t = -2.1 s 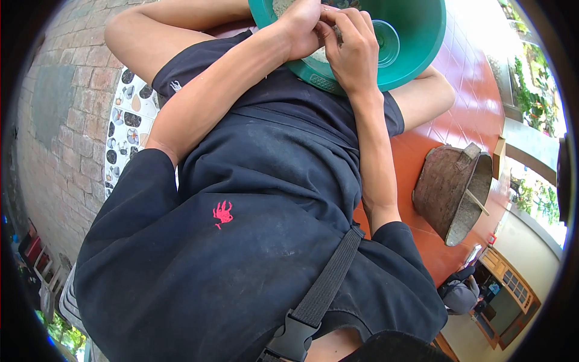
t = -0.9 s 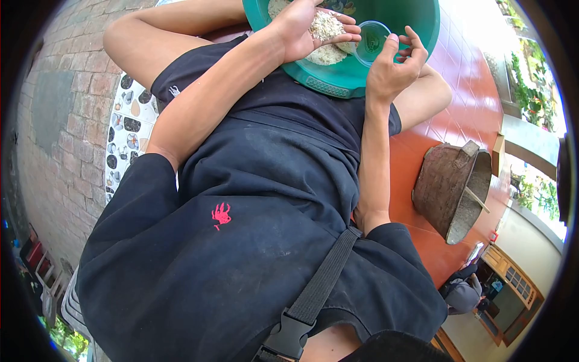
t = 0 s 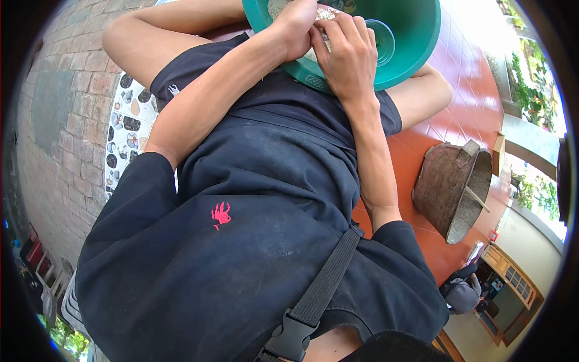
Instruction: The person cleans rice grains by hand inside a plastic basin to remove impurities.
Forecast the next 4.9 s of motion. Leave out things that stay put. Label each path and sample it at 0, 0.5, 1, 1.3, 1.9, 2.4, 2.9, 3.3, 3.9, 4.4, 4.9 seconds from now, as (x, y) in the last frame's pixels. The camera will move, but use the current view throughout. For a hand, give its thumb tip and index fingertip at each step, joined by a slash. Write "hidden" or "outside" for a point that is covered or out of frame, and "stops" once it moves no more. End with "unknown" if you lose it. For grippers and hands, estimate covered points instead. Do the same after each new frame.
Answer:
right hand: (311, 31)/(319, 25) (330, 23)/(329, 17) (320, 30)/(326, 20) (318, 29)/(323, 22) (355, 20)/(349, 14) (361, 20)/(353, 16) (363, 22)/(354, 17) (364, 23)/(355, 19) (367, 25)/(360, 17) (363, 26)/(360, 14) (392, 29)/(393, 30)

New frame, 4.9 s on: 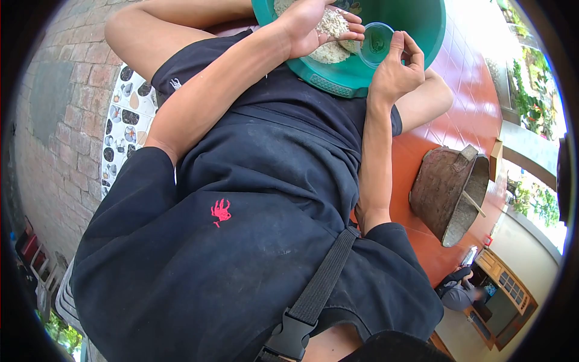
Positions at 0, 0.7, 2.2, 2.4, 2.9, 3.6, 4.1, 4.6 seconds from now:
right hand: (398, 33)/(399, 34) (396, 32)/(395, 33) (341, 27)/(342, 22) (346, 27)/(345, 21) (362, 25)/(356, 16) (343, 33)/(346, 25) (341, 32)/(343, 29) (355, 29)/(355, 27)

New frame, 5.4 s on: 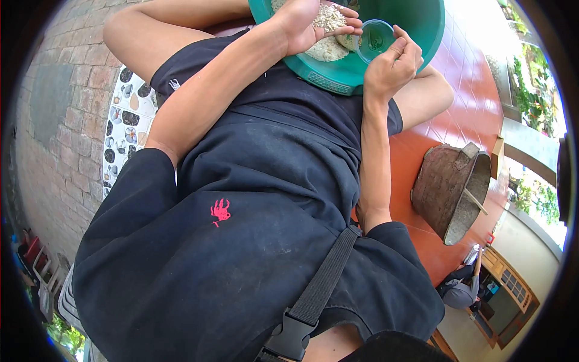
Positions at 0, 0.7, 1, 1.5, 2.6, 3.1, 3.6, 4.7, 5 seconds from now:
left hand: outside/(351, 15) outside/(348, 10) (336, 1)/(350, 13) (337, 0)/(353, 17) outside/(347, 12) outside/(354, 18) outside/(352, 14) (335, 1)/(353, 19) outside/(354, 17)
right hand: (402, 37)/(393, 31) (337, 27)/(342, 16) (338, 28)/(342, 23) (355, 23)/(356, 24) (331, 32)/(335, 26) (355, 26)/(355, 29) (366, 33)/(368, 26) (355, 28)/(355, 25) (365, 27)/(364, 23)

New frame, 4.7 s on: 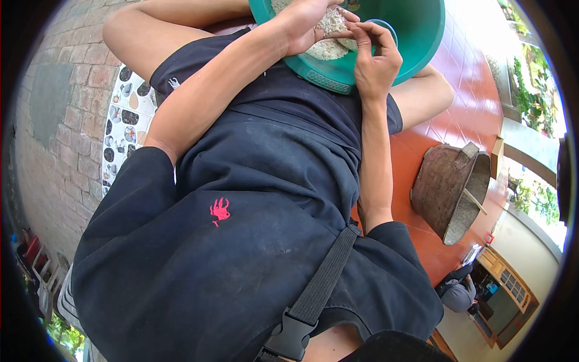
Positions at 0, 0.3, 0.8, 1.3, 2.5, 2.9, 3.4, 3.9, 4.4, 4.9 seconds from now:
right hand: (356, 27)/(355, 24) (366, 26)/(365, 22) (368, 27)/(369, 24) (364, 28)/(365, 23) (342, 30)/(347, 28) (366, 32)/(368, 31) (320, 30)/(323, 23) (330, 27)/(335, 23) (350, 21)/(349, 23) (384, 33)/(390, 29)

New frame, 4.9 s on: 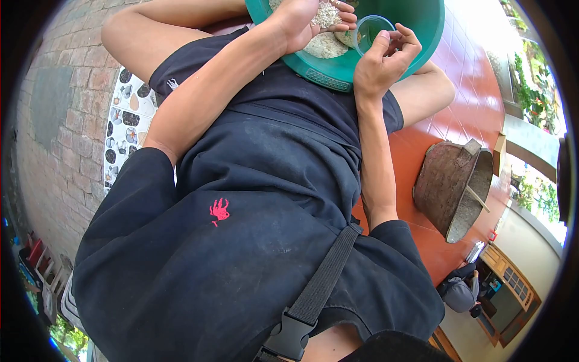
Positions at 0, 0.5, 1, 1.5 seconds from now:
left hand: outside/(346, 8) outside/(348, 9) outside/(348, 8) outside
right hand: (383, 29)/(388, 25) (337, 25)/(342, 18) (357, 20)/(357, 22) (352, 25)/(392, 17)

